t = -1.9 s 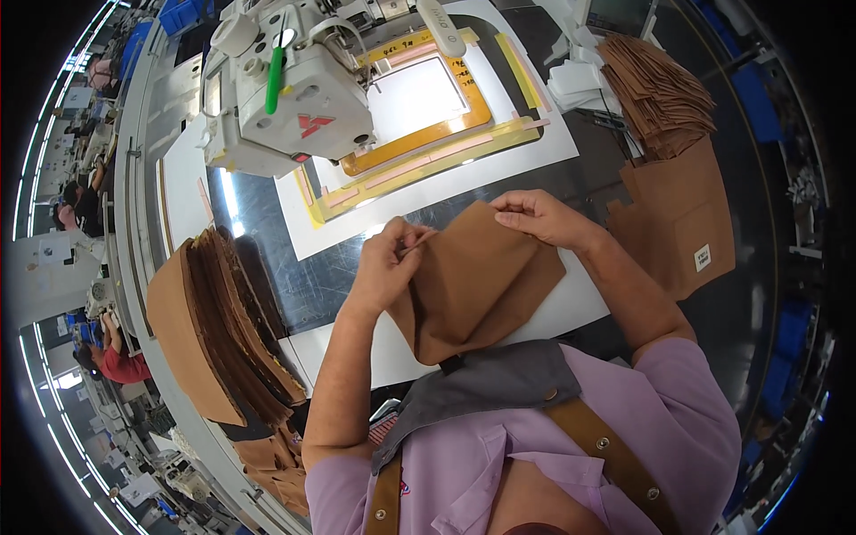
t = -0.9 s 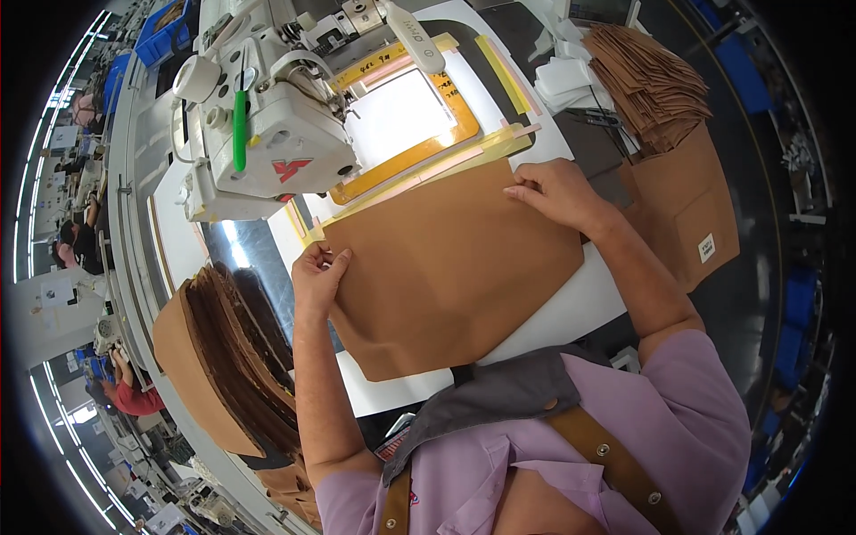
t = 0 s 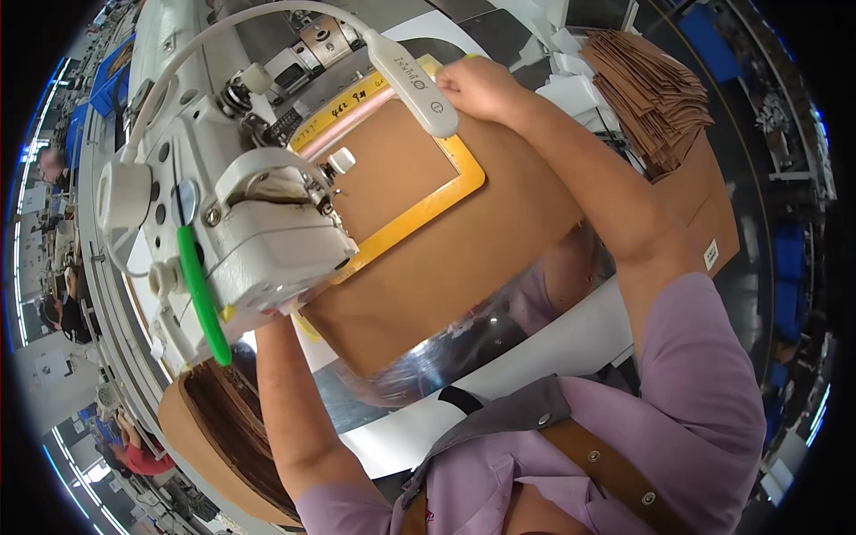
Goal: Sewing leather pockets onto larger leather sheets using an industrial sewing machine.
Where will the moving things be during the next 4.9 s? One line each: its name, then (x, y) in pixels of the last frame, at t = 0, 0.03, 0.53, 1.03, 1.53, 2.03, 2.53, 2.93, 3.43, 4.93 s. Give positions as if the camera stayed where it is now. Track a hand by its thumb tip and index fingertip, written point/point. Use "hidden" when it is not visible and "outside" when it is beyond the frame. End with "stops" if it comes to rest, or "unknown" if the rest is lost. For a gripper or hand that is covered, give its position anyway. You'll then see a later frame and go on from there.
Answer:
large brown leather sheet: (435, 227) (432, 223) (408, 183) (396, 173) (387, 176) (380, 174) (384, 168) (390, 168) (390, 172) (378, 173)
left hand: (291, 256)/(284, 247) (285, 257)/(278, 247) (271, 287)/(258, 277) (359, 330)/(316, 304) (350, 330)/(312, 306) (356, 319)/(305, 298) (356, 318)/(304, 295) (354, 321)/(302, 299) (349, 324)/(302, 299) (344, 322)/(300, 301)
right hand: (439, 93)/(447, 93) (433, 87)/(440, 86) (435, 58)/(433, 45) (522, 207)/(520, 160) (521, 201)/(518, 159) (527, 190)/(521, 148) (530, 188)/(526, 144) (528, 191)/(528, 147) (526, 194)/(523, 155) (526, 190)/(521, 154)

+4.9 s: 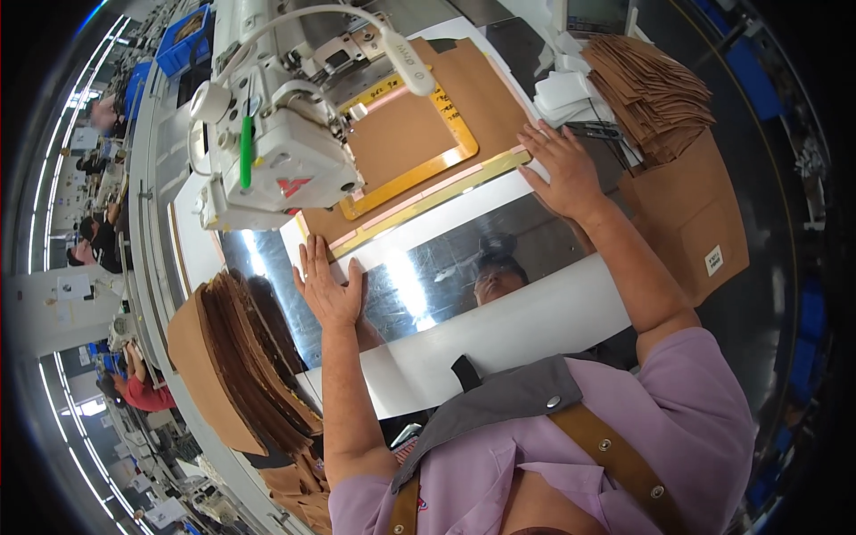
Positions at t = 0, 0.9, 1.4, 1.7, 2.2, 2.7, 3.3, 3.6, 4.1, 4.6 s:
brown leather pocket with white label: hidden (672, 67) (662, 61) (659, 57) (663, 56) (571, 120) (475, 237) (474, 242) (468, 238) (460, 198)
left hand: (353, 263)/(319, 237) (344, 266)/(316, 242) (343, 266)/(318, 245) (341, 271)/(322, 253) (343, 275)/(330, 260) (435, 234)/(424, 209) (420, 233)/(400, 211) (405, 225)/(402, 223) (397, 227)/(396, 229) (336, 224)/(332, 218)
right hand: (525, 168)/(523, 136) (519, 172)/(518, 141) (655, 62)/(661, 67) (656, 64)/(662, 68) (670, 69)/(668, 69) (556, 188)/(556, 179) (436, 205)/(436, 197) (440, 212)/(440, 204) (449, 200)/(452, 194) (420, 168)/(425, 163)

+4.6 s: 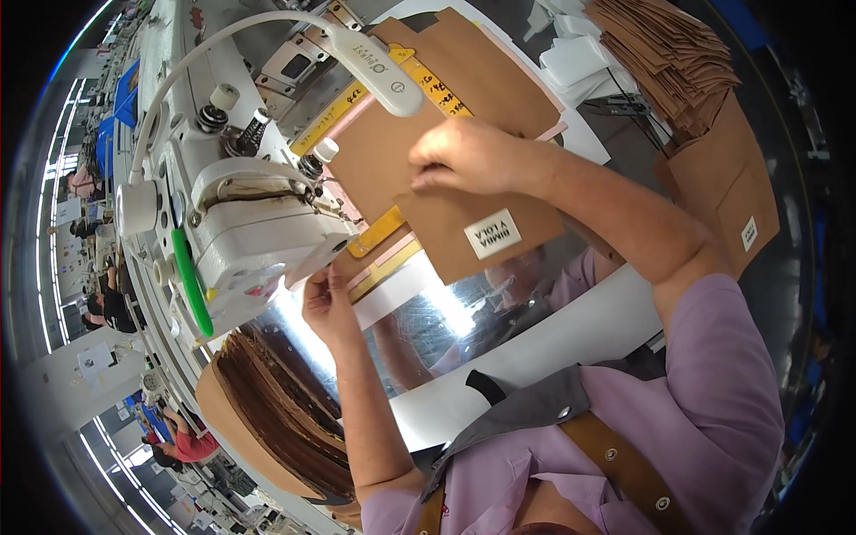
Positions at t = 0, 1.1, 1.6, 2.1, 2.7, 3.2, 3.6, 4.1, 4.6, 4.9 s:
brown leather pocket with white label: (475, 217) (391, 154) (390, 159) (392, 156) (386, 189) (380, 185) (390, 161) (392, 146) stops
left hand: (335, 267)/(328, 260) (311, 159)/(299, 159) (314, 167)/(302, 170) (319, 160)/(309, 161) (325, 193)/(317, 174) (321, 244)/(311, 230) (396, 248)/(372, 218) (394, 242)/(365, 216) (416, 242)/(371, 217) (417, 242)/(366, 219)
right hand: (418, 188)/(422, 179) (398, 85)/(401, 81) (394, 76)/(398, 76) (406, 78)/(402, 77) (346, 180)/(335, 159) (346, 197)/(326, 171) (352, 192)/(327, 163) (360, 197)/(328, 159) (358, 196)/(326, 159) (357, 195)/(325, 176)

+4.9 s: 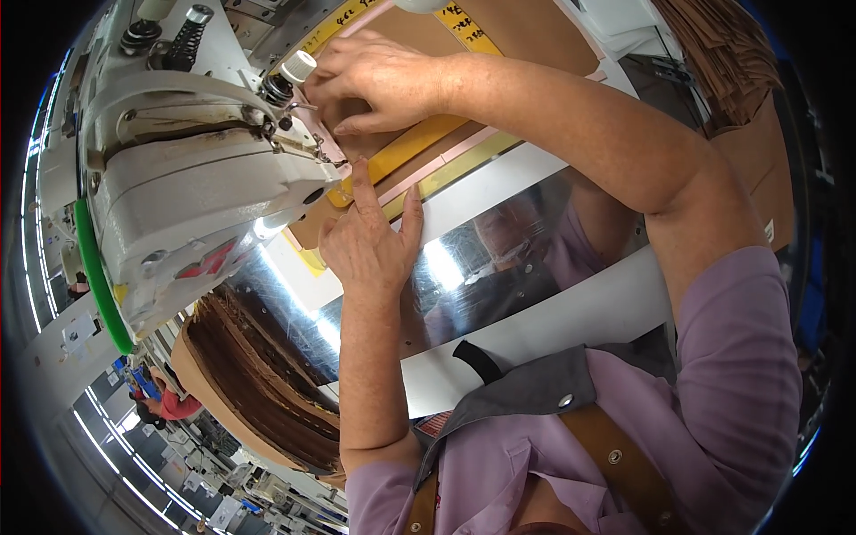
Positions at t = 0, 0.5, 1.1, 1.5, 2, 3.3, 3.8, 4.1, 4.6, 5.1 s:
brown leather pocket with white label: (399, 74) (391, 63) (385, 77) (385, 80) (384, 78) (378, 80) (381, 77) (382, 73) (383, 70) (383, 66)
left hand: (414, 189)/(356, 159) (415, 202)/(394, 164) (426, 190)/(358, 155) (429, 187)/(359, 154) (432, 189)/(359, 156) (439, 189)/(357, 151) (438, 186)/(354, 149) (451, 190)/(364, 153) (441, 185)/(361, 156) (448, 181)/(363, 157)
right hand: (346, 131)/(309, 109) (360, 162)/(350, 150) (349, 124)/(333, 106) (355, 135)/(307, 95) (352, 135)/(312, 93) (352, 137)/(314, 97) (351, 137)/(314, 95) (352, 136)/(315, 94) (354, 135)/(316, 93) (349, 131)/(328, 89)

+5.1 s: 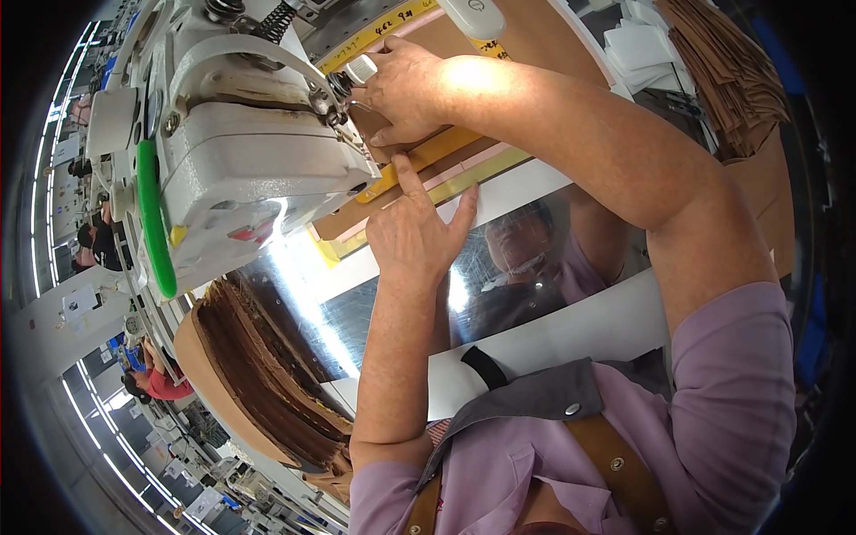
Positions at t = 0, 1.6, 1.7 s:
large brown leather sheet: (538, 37) (591, 132) (591, 132)
brown leather pocket with white label: (421, 80) (467, 163) (466, 164)
left hand: (472, 194)/(394, 164) (494, 294)/(447, 250) (494, 297)/(447, 253)
right hand: (383, 138)/(366, 96) (423, 196)/(402, 165) (424, 198)/(404, 167)

